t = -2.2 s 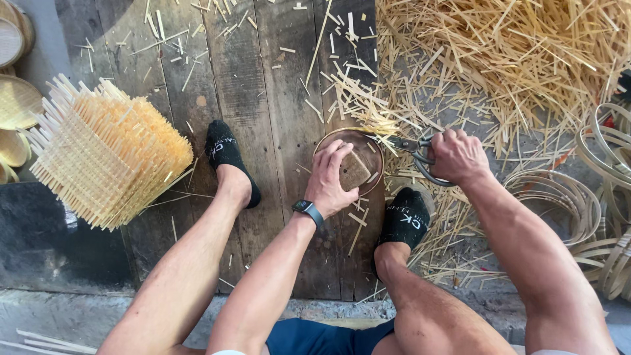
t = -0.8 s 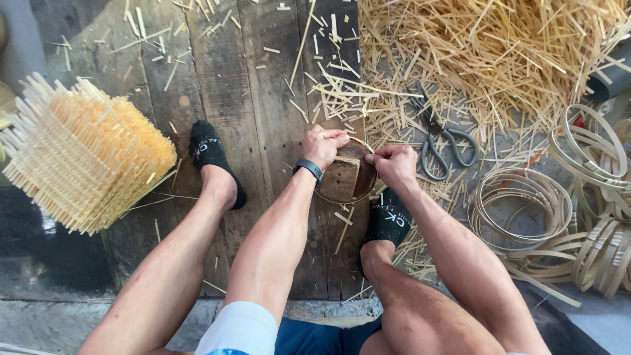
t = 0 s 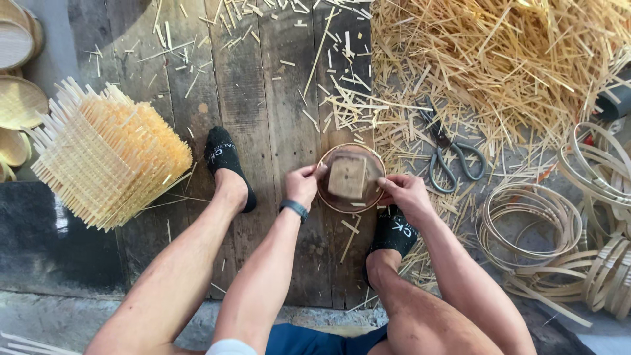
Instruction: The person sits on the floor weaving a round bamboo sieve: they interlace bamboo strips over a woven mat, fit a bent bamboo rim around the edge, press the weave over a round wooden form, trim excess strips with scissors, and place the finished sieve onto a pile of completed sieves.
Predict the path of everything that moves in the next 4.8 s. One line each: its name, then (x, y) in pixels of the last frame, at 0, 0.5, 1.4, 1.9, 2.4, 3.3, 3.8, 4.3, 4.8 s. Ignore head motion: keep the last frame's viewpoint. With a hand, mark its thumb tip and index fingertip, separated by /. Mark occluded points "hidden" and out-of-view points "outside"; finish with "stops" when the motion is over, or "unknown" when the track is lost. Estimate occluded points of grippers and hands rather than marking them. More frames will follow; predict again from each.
round wooden form: (350, 177) (349, 172) (379, 179) (413, 182) (355, 175) (337, 167) (335, 167) (335, 167) hidden
round bamboo sieve: (351, 178) (344, 176) (294, 164) outside outside stops
woven bamboo mat: (87, 163) (87, 163) (87, 163) (87, 163) (87, 163) (86, 140) (130, 130) (184, 77) (336, 172)
left hand: (322, 165)/(321, 162) (338, 195)/(341, 192) (304, 131)/(316, 154) (287, 49)/(298, 48) (336, 153)/(333, 148) (127, 156)/(128, 147) (173, 172)/(138, 138) (195, 152)/(200, 128) (305, 175)/(283, 162)
right hand: (376, 177)/(372, 179) (364, 188)/(361, 192) (399, 182)/(387, 165) (435, 187)/(424, 170) (393, 162)/(373, 161) (376, 171)/(369, 182) (379, 171)/(372, 175) (407, 156)/(381, 160) (369, 172)/(372, 164)

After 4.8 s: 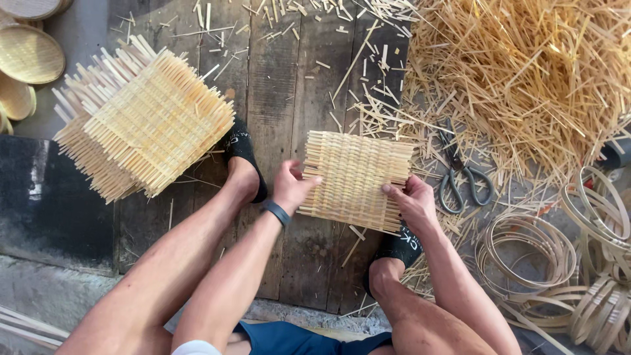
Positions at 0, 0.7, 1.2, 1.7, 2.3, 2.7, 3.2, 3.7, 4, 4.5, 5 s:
thin bamboo rim hoop: hidden hidden (528, 260) (442, 211) (414, 259) (405, 244) (365, 190) (359, 203) (359, 179) (355, 178) (353, 178)
left hand: (318, 179)/(298, 163) (311, 183)/(309, 174) (277, 159)/(257, 144) (388, 171)/(400, 167) (375, 154)/(385, 196) (353, 135)/(357, 185) (333, 134)/(344, 158) (343, 148)/(338, 166) (326, 154)/(324, 146) (325, 168)/(321, 162) (322, 172)/(319, 164)
right hand: (384, 186)/(387, 179) (378, 191)/(393, 180) (491, 270)/(496, 269) (439, 282)/(430, 269) (393, 220)/(386, 206) (368, 191)/(364, 187) (425, 148)/(411, 166) (400, 158)/(408, 188) (403, 171)/(405, 163) (387, 175)/(396, 165) (388, 171)/(395, 166)

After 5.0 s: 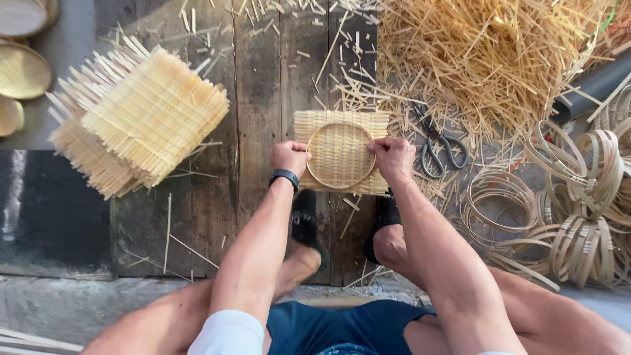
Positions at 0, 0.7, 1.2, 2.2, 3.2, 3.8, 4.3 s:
large metal scissors: (435, 140) (435, 140) (435, 140) (435, 140) (431, 147) (422, 161) (402, 167)
round wooden form: hidden hidden hidden hidden (342, 148) (349, 152) (355, 158)
woven bamboo mat: (341, 152) (341, 150) (343, 143) (343, 148) (349, 141) (353, 145) (357, 152)
left hand: (311, 151)/(307, 145) (312, 153)/(307, 148) (347, 124)/(347, 114) (344, 117)/(338, 130) (359, 173)/(343, 126) (357, 172)/(346, 132) (354, 179)/(362, 140)
right hand: (371, 144)/(377, 140) (371, 149)/(375, 144) (326, 198)/(326, 152) (348, 120)/(345, 125) (426, 168)/(440, 157) (407, 164)/(403, 182) (399, 183)/(423, 172)

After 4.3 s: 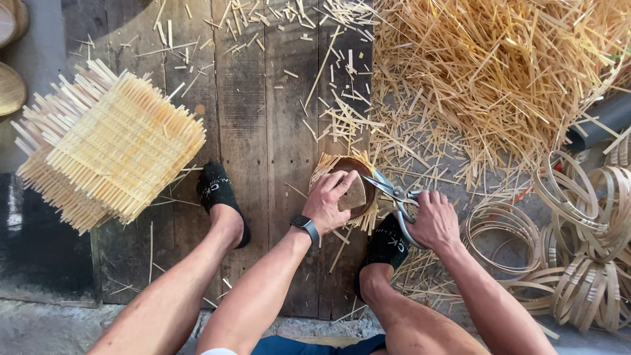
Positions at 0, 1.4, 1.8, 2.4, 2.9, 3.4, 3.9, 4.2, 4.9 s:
large metal scissors: (396, 197) (390, 176) (393, 174) (396, 179) (395, 180) (391, 177) (387, 174) (392, 174) (395, 180)
left hand: (345, 208)/(354, 168) (345, 208)/(355, 178) (351, 206)/(358, 171) (346, 209)/(345, 166) (332, 209)/(355, 178) (349, 202)/(333, 166) (345, 206)/(337, 162) (351, 207)/(346, 166) (335, 213)/(357, 182)
right hand: (394, 212)/(420, 200) (400, 183)/(414, 173) (400, 185)/(416, 167) (409, 185)/(416, 168) (400, 188)/(416, 173) (394, 191)/(414, 170) (398, 190)/(410, 169) (391, 185)/(413, 166) (402, 183)/(415, 182)

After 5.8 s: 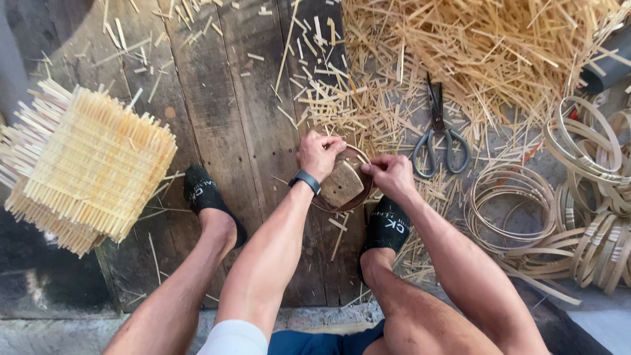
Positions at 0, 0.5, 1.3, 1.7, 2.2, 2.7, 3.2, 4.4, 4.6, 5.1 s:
round wooden form: (340, 179) (338, 178) (332, 168) (348, 177) (385, 174) (363, 179) (301, 162) (285, 179) (285, 179) hidden
woven bamboo mat: (340, 177) (338, 177) (331, 169) (328, 161) (303, 168) outside outside hidden hidden hidden
woven bamboo mat: (100, 163) (100, 163) (100, 163) (100, 163) (100, 163) (100, 163) (100, 163) outside (266, 131) (322, 160)
left hand: (344, 144)/(338, 140) (311, 172)/(306, 168) (317, 183)/(322, 182) (325, 157)/(327, 144) (291, 132)/(284, 147) (319, 115)/(326, 137) (238, 146)/(223, 124) (14, 136)/outside (272, 177)/(281, 164) (288, 162)/(281, 152)
right hand: (363, 165)/(369, 163) (363, 173)/(362, 174) (364, 174)/(361, 172) (342, 177)/(350, 164) (407, 172)/(392, 168) (392, 179)/(381, 163) (347, 160)/(346, 170) (371, 152)/(358, 157) (390, 139)/(362, 146) (357, 159)/(358, 148)

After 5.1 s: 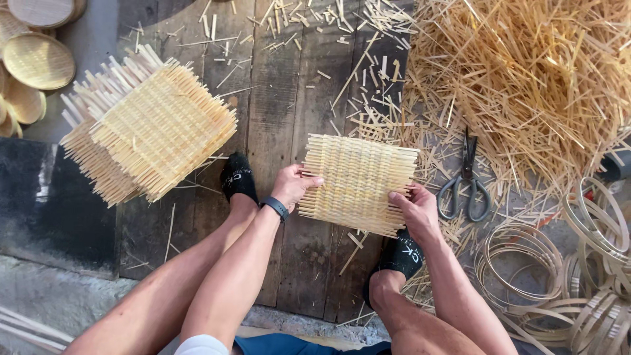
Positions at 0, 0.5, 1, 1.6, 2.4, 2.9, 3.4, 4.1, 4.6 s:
thin bamboo rim hoop: hidden hidden (521, 271) (402, 230) (399, 267) (363, 176) (350, 185) (350, 172) (357, 183)
left hand: (323, 179)/(317, 169) (312, 180)/(292, 161) (285, 170)/(262, 149) (389, 171)/(390, 182) (344, 155)/(352, 211) (298, 138)/(312, 153) (296, 136)/(311, 157) (302, 140)/(307, 150) (329, 172)/(325, 167)
right hand: (389, 191)/(391, 182) (479, 224)/(493, 221) (488, 282)/(488, 280) (449, 286)/(438, 269) (368, 221)/(359, 209) (441, 140)/(412, 159) (419, 157)/(397, 172) (398, 172)/(395, 167) (394, 181)/(398, 176)

